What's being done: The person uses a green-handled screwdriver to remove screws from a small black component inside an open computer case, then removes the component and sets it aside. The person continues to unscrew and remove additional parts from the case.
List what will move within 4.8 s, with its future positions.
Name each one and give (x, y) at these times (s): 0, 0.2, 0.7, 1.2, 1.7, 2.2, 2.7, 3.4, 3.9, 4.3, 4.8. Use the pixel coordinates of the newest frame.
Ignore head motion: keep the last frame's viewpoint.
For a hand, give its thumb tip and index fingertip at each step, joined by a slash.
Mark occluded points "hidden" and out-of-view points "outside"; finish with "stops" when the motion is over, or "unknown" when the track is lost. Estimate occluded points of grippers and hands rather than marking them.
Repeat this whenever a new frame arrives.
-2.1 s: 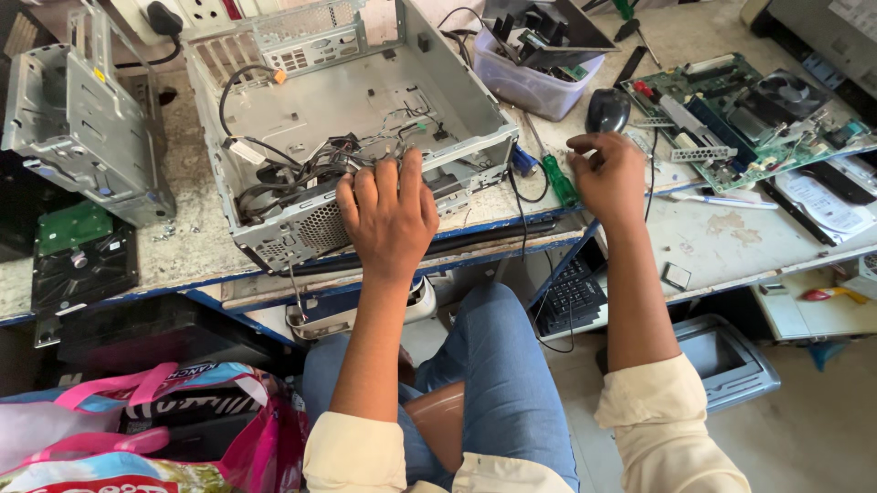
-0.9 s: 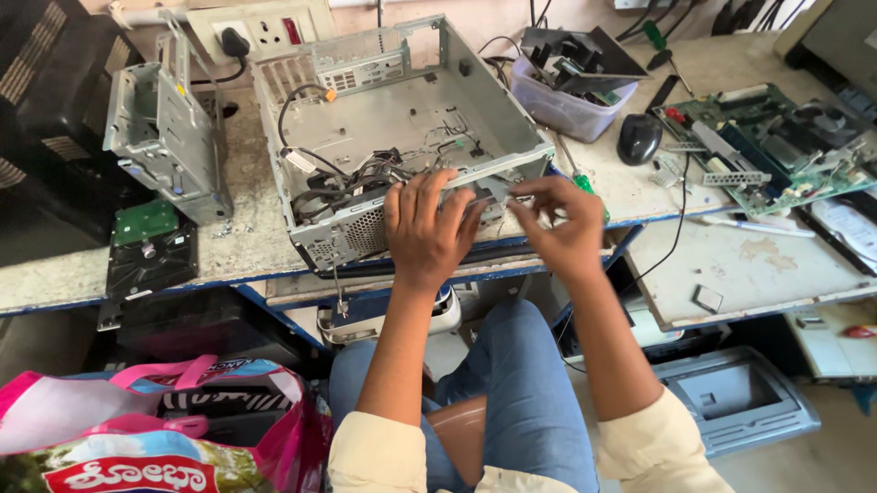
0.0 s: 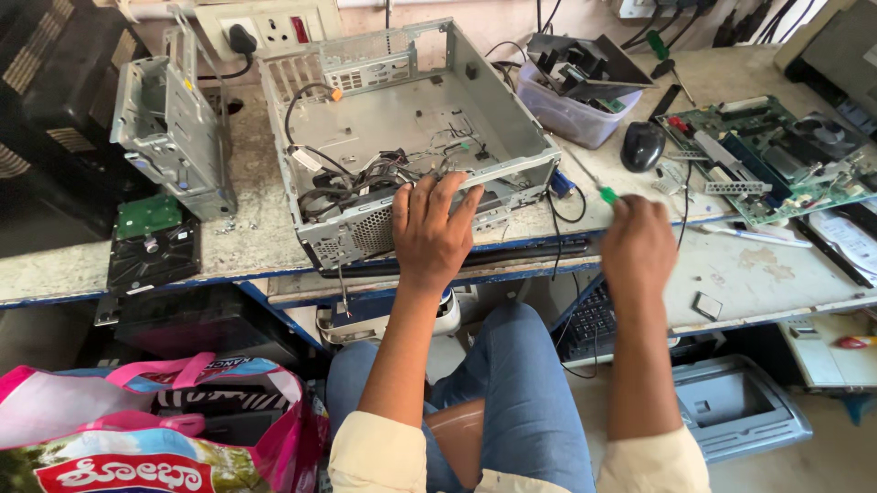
green-handled screwdriver: (607, 194) (638, 244) (552, 252) (551, 252) (540, 259) (577, 273) (567, 267) (567, 265) (566, 265) (559, 270) (555, 274)
left hand: (468, 201)/(476, 188) (468, 199)/(472, 189) (465, 202)/(475, 189) (466, 201)/(474, 189) (465, 199)/(472, 185) (469, 198)/(471, 191) (468, 199)/(471, 190) (468, 198)/(469, 193) (471, 197)/(467, 194) (498, 225)/(468, 199) (498, 224)/(467, 203)
right hand: (621, 203)/(625, 200) (645, 254)/(649, 253) (552, 262)/(572, 249) (548, 261)/(571, 247) (543, 264)/(555, 255) (581, 278)/(594, 272) (568, 271)/(586, 268) (567, 268)/(584, 266) (564, 266)/(581, 264) (548, 274)/(569, 273) (545, 280)/(569, 276)

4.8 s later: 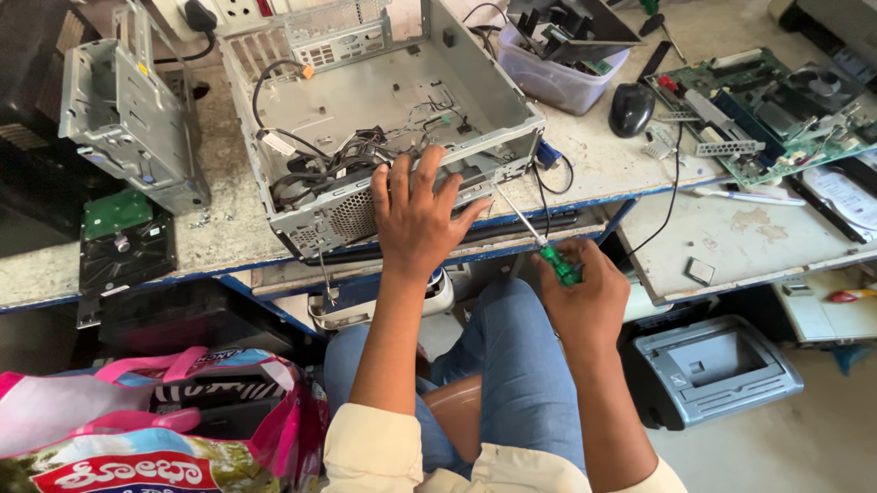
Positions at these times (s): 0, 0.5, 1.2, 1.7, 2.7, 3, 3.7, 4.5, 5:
right hand: (536, 257)/(562, 251) (542, 249)/(560, 246) (552, 245)/(559, 247) (532, 253)/(551, 250) (545, 241)/(566, 247) (536, 247)/(567, 246) stops

